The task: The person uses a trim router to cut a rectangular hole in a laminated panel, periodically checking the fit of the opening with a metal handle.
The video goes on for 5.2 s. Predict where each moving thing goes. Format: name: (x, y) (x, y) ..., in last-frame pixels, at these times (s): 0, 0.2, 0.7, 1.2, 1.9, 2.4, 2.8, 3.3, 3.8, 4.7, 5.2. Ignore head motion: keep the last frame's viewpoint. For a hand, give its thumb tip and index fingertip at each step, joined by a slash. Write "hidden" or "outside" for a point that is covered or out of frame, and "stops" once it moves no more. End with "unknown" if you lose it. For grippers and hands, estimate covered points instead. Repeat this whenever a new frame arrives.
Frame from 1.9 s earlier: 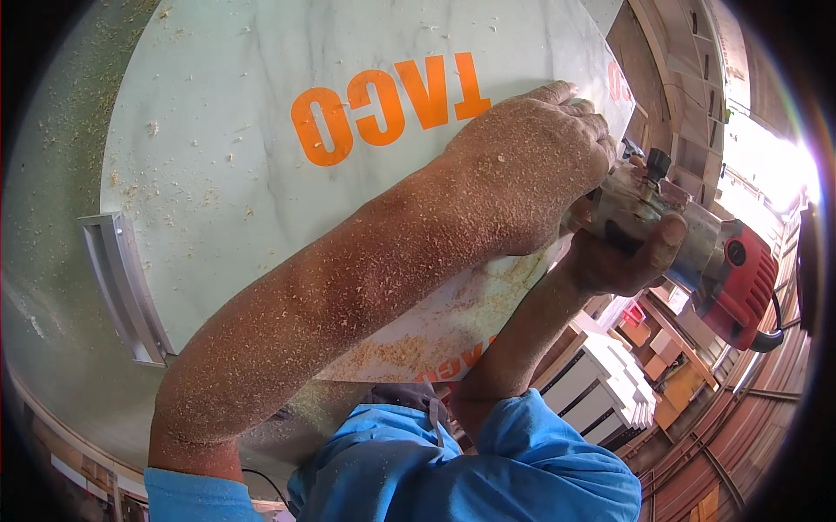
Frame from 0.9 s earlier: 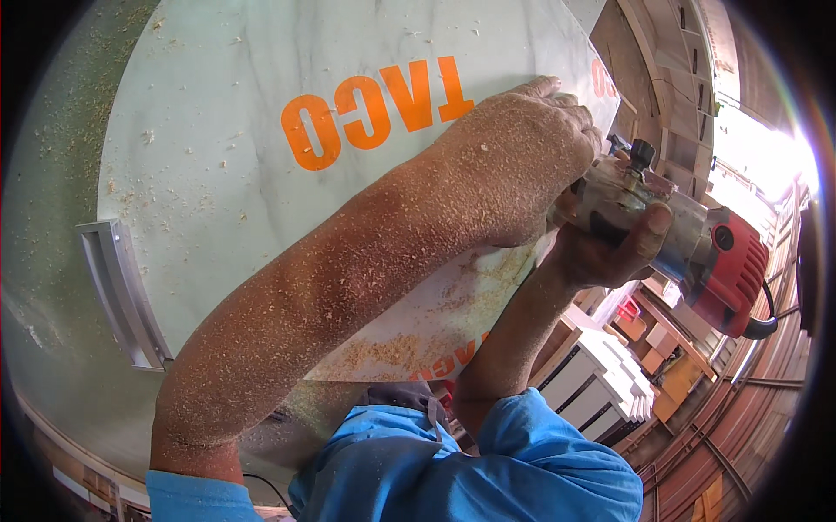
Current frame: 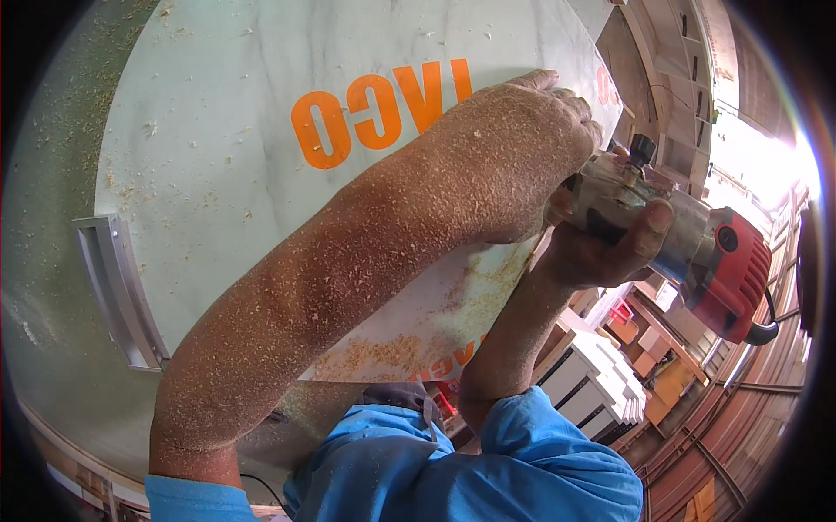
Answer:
red and silver trim router: (683, 239) (687, 244) (685, 247) (685, 252) (681, 250) (719, 367) (675, 367) (663, 353) (634, 344) (619, 346) (617, 336)
left hand: (556, 186)/(568, 141) (555, 188)/(573, 145) (533, 183)/(587, 145) (546, 190)/(594, 153) (550, 191)/(597, 150) (542, 104)/(551, 13) (473, 304)/(485, 197) (462, 371)/(488, 319) (488, 334)/(579, 219) (488, 312)/(548, 240) (496, 315)/(544, 243)
right hand: (666, 214)/(658, 179) (664, 217)/(652, 172) (669, 227)/(655, 183) (668, 234)/(655, 187) (665, 234)/(660, 191) (721, 371)/(728, 322) (667, 370)/(683, 334) (656, 345)/(666, 314) (613, 338)/(641, 293) (589, 349)/(634, 294) (586, 340)/(626, 287)

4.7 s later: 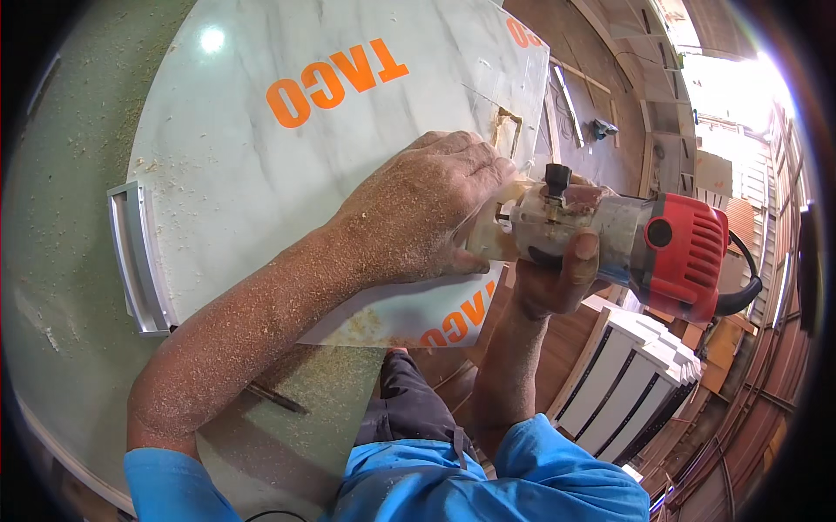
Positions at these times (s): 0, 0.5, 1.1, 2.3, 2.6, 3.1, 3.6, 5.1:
left hand: (480, 256)/(508, 166) (487, 255)/(506, 170) (483, 242)/(507, 167) (486, 246)/(508, 158) (481, 241)/(510, 156) (473, 236)/(510, 157) (473, 238)/(508, 155) (482, 243)/(505, 161)
right hand: (580, 238)/(616, 191) (572, 230)/(603, 185) (565, 225)/(590, 181) (565, 221)/(577, 177) (575, 227)/(579, 174) (585, 235)/(575, 177) (589, 238)/(571, 178) (600, 263)/(558, 181)

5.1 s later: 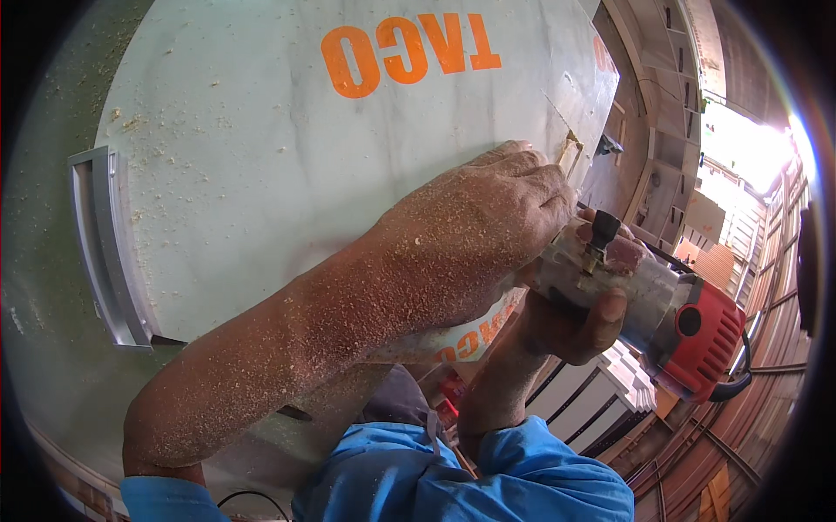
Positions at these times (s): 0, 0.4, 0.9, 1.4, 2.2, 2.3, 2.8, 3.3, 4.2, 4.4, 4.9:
left hand: (522, 274)/(570, 199) (526, 273)/(581, 194) (512, 269)/(572, 198) (525, 261)/(580, 197) (523, 238)/(551, 185) (520, 249)/(546, 188) (522, 249)/(547, 190) (537, 243)/(552, 196) (529, 237)/(547, 193) (525, 240)/(545, 196) (520, 237)/(537, 196)
right hand: (628, 324)/(610, 232) (632, 331)/(621, 235) (635, 327)/(627, 235) (634, 325)/(630, 236) (625, 307)/(623, 224) (627, 309)/(623, 226) (631, 315)/(623, 231) (626, 311)/(626, 231) (625, 319)/(618, 237) stops

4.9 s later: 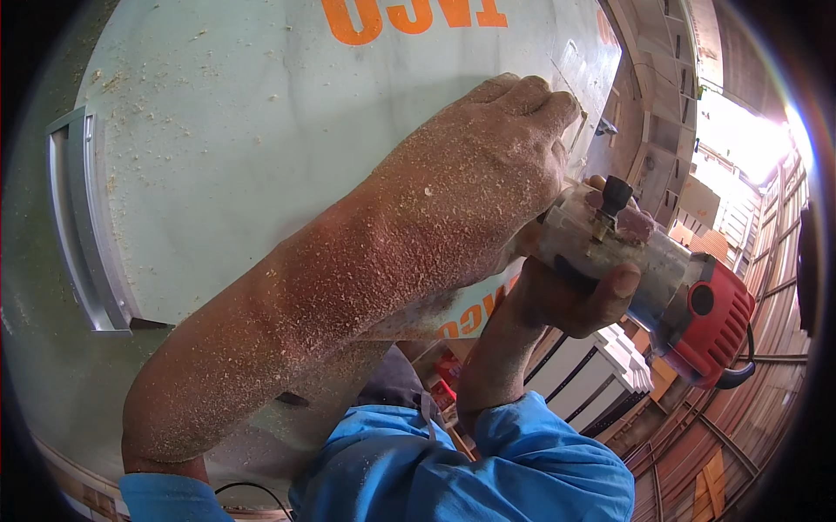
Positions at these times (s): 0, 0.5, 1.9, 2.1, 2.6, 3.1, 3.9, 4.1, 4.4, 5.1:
red and silver trim router: (661, 278) (665, 279) (684, 280) (674, 273) (648, 263) (643, 278) (653, 281) stops
left hand: (528, 204)/(545, 161) (505, 224)/(548, 146) (519, 240)/(570, 111) (506, 262)/(576, 133) (504, 257)/(569, 158) (507, 241)/(568, 166) (520, 220)/(554, 174) (512, 221)/(561, 171) (513, 223)/(561, 174) (502, 230)/(571, 179)
right hand: (637, 290)/(625, 204) (638, 286)/(623, 203) (677, 277)/(675, 230) (668, 277)/(670, 223) (629, 256)/(644, 206) (622, 270)/(635, 206) (630, 276)/(623, 205) (632, 276)/(626, 211) (634, 276)/(630, 212) (641, 276)/(626, 212)

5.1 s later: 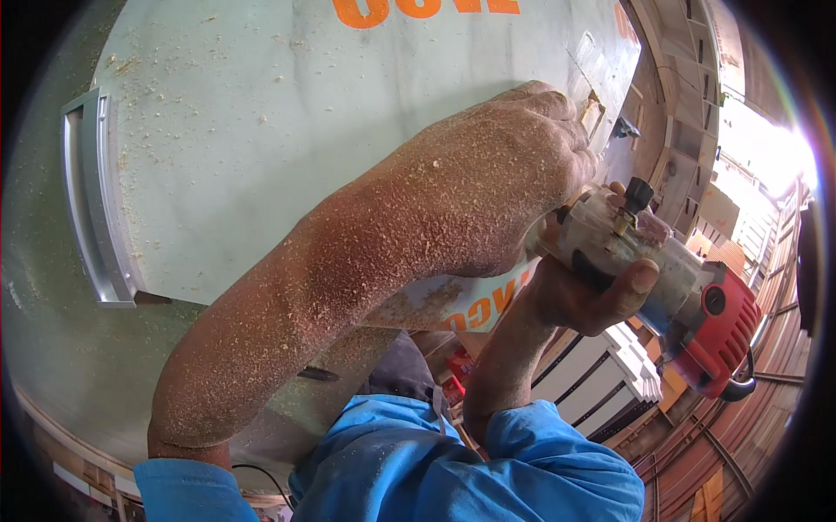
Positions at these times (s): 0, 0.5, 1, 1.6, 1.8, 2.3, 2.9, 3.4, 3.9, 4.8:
red and silver trim router: (673, 283) (674, 282) (672, 284) (673, 283) (673, 283) (673, 285) (674, 285) (667, 274) (724, 288) (693, 222)
left hand: (513, 222)/(585, 172) (508, 203)/(579, 155) (510, 207)/(576, 156) (506, 198)/(576, 147) (511, 212)/(577, 156) (510, 210)/(584, 153) (519, 199)/(596, 136) (511, 206)/(593, 129) (519, 242)/(608, 107) (564, 208)/(599, 116)
right hand: (654, 276)/(643, 210) (658, 279)/(639, 206) (657, 285)/(634, 199) (656, 280)/(637, 199) (656, 280)/(637, 199) (658, 281)/(638, 200) (659, 292)/(633, 192) (642, 268)/(634, 187) (712, 270)/(709, 213) (671, 195)/(694, 183)

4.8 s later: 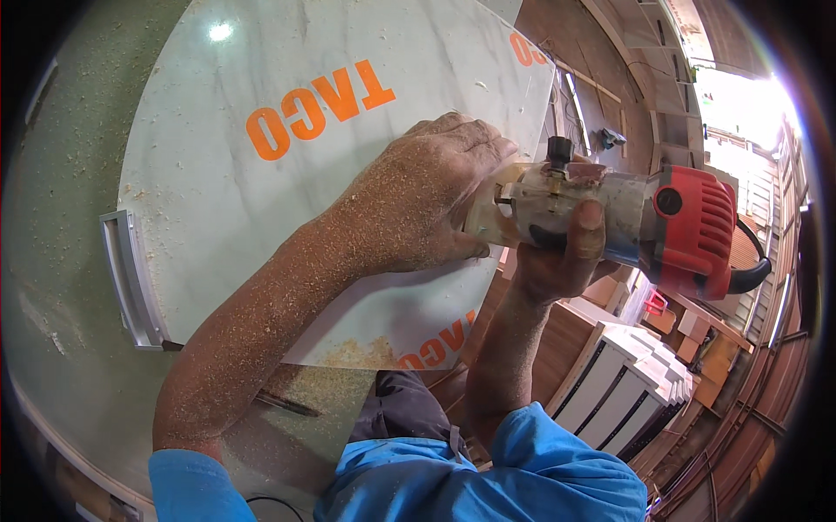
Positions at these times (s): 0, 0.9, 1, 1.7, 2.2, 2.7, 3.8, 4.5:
red and silver trim router: (626, 219) (621, 220) (617, 223) (618, 219) (617, 219) (616, 219) (610, 214) (610, 210)
left hand: (493, 244)/(508, 151) (484, 224)/(505, 147) (476, 213)/(498, 139) (460, 204)/(483, 139) (452, 208)/(479, 140) (448, 208)/(480, 136) (447, 195)/(476, 146) (445, 202)/(471, 130)
right hand: (582, 203)/(627, 178) (570, 203)/(593, 171) (567, 206)/(587, 171) (570, 198)/(603, 169) (559, 203)/(608, 175) (558, 206)/(598, 176) (553, 202)/(586, 163) (549, 193)/(581, 158)

